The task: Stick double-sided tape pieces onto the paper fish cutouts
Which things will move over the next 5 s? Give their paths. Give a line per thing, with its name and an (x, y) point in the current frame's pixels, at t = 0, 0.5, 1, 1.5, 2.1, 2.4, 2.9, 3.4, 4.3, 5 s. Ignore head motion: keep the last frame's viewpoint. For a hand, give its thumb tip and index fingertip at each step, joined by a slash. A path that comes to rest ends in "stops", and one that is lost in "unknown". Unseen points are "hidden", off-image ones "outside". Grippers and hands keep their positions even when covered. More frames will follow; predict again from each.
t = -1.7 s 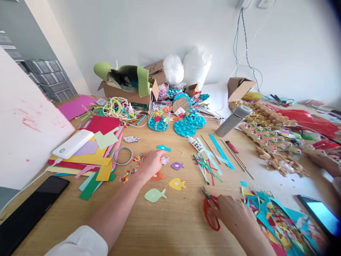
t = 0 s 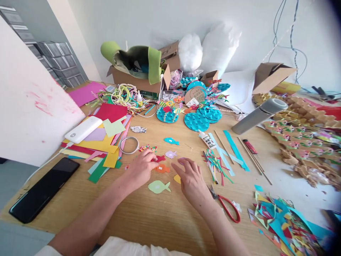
blue paper fish: (170, 141) (170, 141) (170, 141) (170, 141) (170, 140) (163, 135) stops
red paper fish: (159, 159) (159, 158) (158, 158) (159, 157) (162, 155) (162, 154) (163, 152) (161, 153) (162, 149) (170, 144)
left hand: (151, 164)/(161, 166) (155, 171)/(158, 173) (149, 163)/(155, 164) (150, 164)/(156, 164) (150, 165)/(159, 161) (149, 165)/(159, 160) (150, 164)/(160, 157) (148, 161)/(155, 152) (155, 163)/(160, 156) (154, 160)/(157, 153)
right hand: (184, 175)/(171, 164) (171, 176)/(160, 168) (175, 173)/(163, 165) (181, 166)/(173, 159) (181, 151)/(174, 145) (177, 144)/(170, 138) (196, 153)/(189, 149) (189, 160)/(182, 155) (187, 151)/(182, 146) (183, 154)/(177, 146)

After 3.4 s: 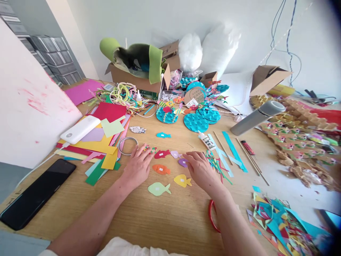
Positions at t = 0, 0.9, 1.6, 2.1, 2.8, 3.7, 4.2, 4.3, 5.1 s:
red paper fish: (161, 154) (162, 150) (170, 144) stops
wooden toothpick: hidden hidden hidden hidden hidden (195, 144) (179, 149) (179, 149) (174, 141)
left hand: (148, 162)/(155, 153) (155, 164)/(160, 157) (154, 161)/(157, 153) (153, 165)/(159, 169) (154, 167)/(161, 171) (151, 165)/(161, 162) (180, 155)/(178, 154) (182, 157)/(181, 159) (175, 141)/(172, 149)
right hand: (189, 161)/(182, 156) (187, 152)/(182, 147) (184, 154)/(177, 147) (195, 184)/(189, 175) (199, 182)/(193, 178) (195, 144)/(194, 147) (180, 148)/(181, 155) (181, 147)/(181, 154) (179, 147)/(171, 143)

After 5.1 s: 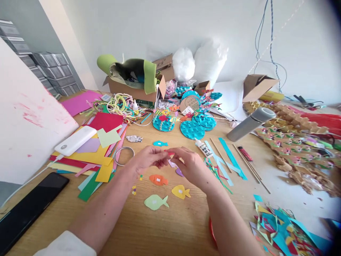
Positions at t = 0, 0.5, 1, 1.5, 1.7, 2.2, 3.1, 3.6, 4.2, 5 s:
red-handled scissors: (212, 229) (212, 229) (212, 229) (212, 229) (214, 215) (217, 216) (193, 149) (199, 150) stops
blue paper fish: (159, 144) (160, 143) (159, 143) (162, 137) (168, 137) (168, 133) (169, 134) (187, 155) (187, 156) (190, 157)
wooden toothpick: (169, 151) (182, 134) (180, 133) hidden hidden hidden hidden hidden hidden (187, 161)
left hand: (170, 151)/(167, 158) (157, 143)/(154, 143) (156, 144)/(154, 143) (158, 138)/(159, 135) (164, 137)/(165, 134) (165, 134)/(164, 128) (167, 135)/(165, 132) (186, 157)/(187, 154) stops
right hand: (174, 156)/(166, 153) (183, 134)/(181, 134) (183, 133)/(182, 134) (208, 188)/(205, 186) (218, 215)/(214, 210) (219, 227)/(212, 220) (195, 150)/(191, 152) (188, 159)/(187, 160) (200, 160)/(197, 160) (191, 168)/(186, 164)

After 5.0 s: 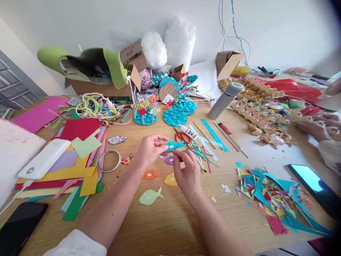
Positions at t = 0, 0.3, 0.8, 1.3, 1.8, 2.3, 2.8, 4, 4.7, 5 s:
blue paper fish: (174, 146) (173, 146) (171, 147) (172, 147) (172, 147) (172, 147) (168, 148) (167, 150) stops
left hand: (170, 147)/(169, 141) (171, 146)/(170, 142) (172, 147)/(169, 143) (171, 147)/(169, 141) (172, 151)/(173, 146) (172, 153)/(175, 147) (169, 154)/(173, 148) stops

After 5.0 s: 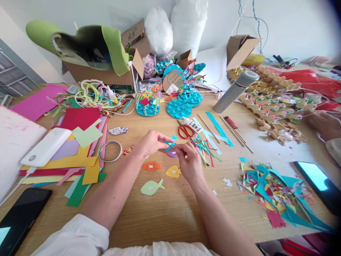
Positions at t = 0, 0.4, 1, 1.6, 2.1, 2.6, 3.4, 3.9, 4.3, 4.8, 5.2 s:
blue paper fish: (170, 145) (170, 146) (171, 144) (172, 144) (173, 146) (174, 147) (146, 130) stops
wooden toothpick: hidden hidden hidden hidden hidden hidden (197, 182) (183, 170) (173, 157) (171, 153) (167, 148)
small white tape backing piece: hidden (169, 144) (170, 142) (171, 143) hidden hidden (186, 182) stops
left hand: (174, 148)/(176, 142) (174, 149)/(176, 142) (175, 149)/(176, 138) (174, 148)/(174, 134) (171, 148)/(176, 134) (170, 149)/(177, 137) (146, 133)/(149, 129) (137, 129)/(139, 121) (154, 139)/(152, 135) (154, 141)/(152, 138) (153, 141)/(153, 140)
right hand: (178, 149)/(172, 150) (177, 149)/(172, 150) (177, 148)/(173, 149) (184, 145)/(180, 144) (175, 150)/(173, 147) (181, 147)/(178, 149) (200, 180)/(202, 185) (186, 169)/(186, 174) (177, 158)/(176, 160) (174, 154)/(173, 158) (171, 148)/(169, 151)

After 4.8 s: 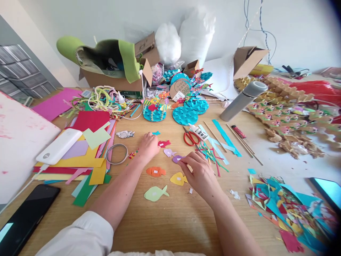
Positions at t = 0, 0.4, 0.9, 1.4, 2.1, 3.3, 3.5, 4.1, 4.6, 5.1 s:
red paper fish: (163, 144) (164, 143) (164, 145) (164, 138) (167, 137) (177, 148) (177, 148) (178, 148) (178, 151) (178, 151)
wooden toothpick: (177, 159) (173, 154) hidden hidden (178, 148) (177, 152) stops
left hand: (159, 146)/(158, 143) (158, 145)/(158, 145) (158, 146)/(157, 143) (164, 146)/(164, 135) (169, 138)/(170, 138) (182, 151)/(183, 146) (182, 152)/(183, 146) (182, 150)/(184, 142) (184, 151)/(185, 149) (182, 153)/(184, 149)
right hand: (180, 161)/(179, 164) (177, 155)/(175, 157) (170, 140)/(170, 141) (173, 138)/(171, 140) (183, 148)/(179, 142) (179, 155)/(175, 154) stops

